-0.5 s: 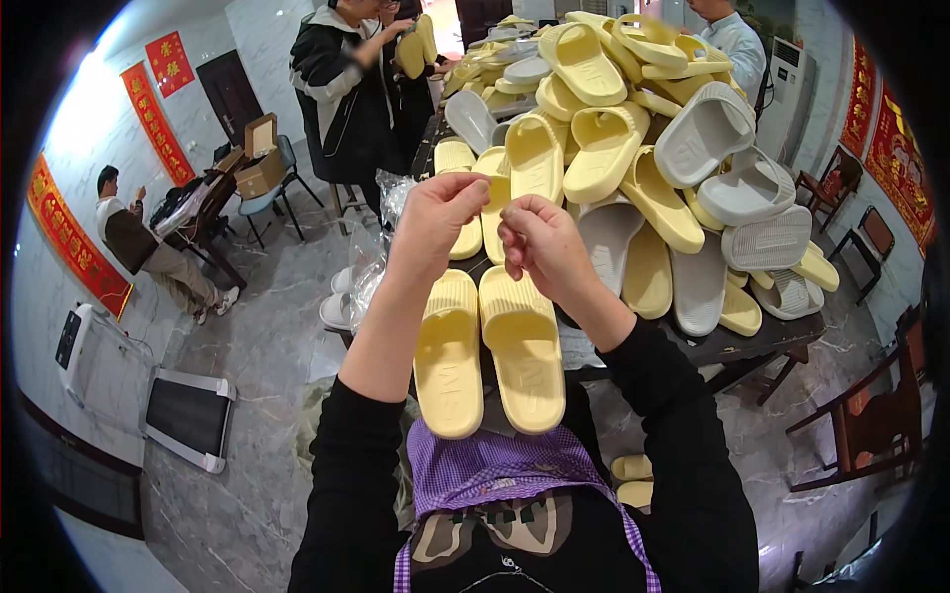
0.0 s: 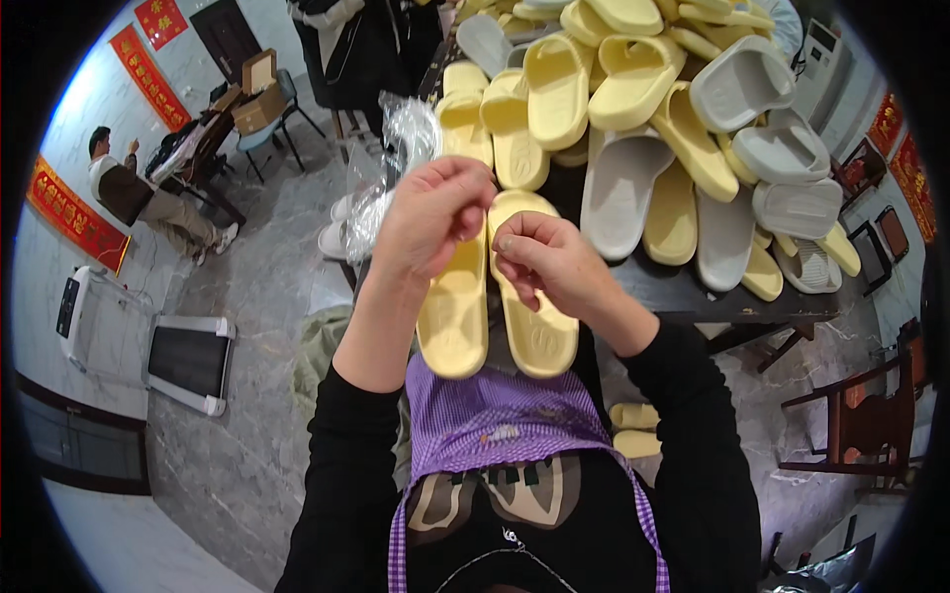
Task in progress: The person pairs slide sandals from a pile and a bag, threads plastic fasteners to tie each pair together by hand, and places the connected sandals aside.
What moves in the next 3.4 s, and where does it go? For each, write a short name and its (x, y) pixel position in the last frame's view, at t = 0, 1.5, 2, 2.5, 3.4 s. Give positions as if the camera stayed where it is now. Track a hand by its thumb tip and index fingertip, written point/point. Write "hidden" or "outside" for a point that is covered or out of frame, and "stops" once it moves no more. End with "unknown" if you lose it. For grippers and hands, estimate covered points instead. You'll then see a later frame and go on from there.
thin clear plastic fastener: (491, 218) hidden (500, 249) (533, 235) (509, 209)
left hand: (475, 172)/(480, 177) (532, 267)/(534, 270) (545, 265)/(540, 262) (533, 276)/(534, 282) (538, 230)/(532, 241)
right hand: (507, 244)/(506, 253) (520, 208)/(521, 213) (522, 225)/(520, 232) (526, 201)/(521, 193) (518, 198)/(508, 198)

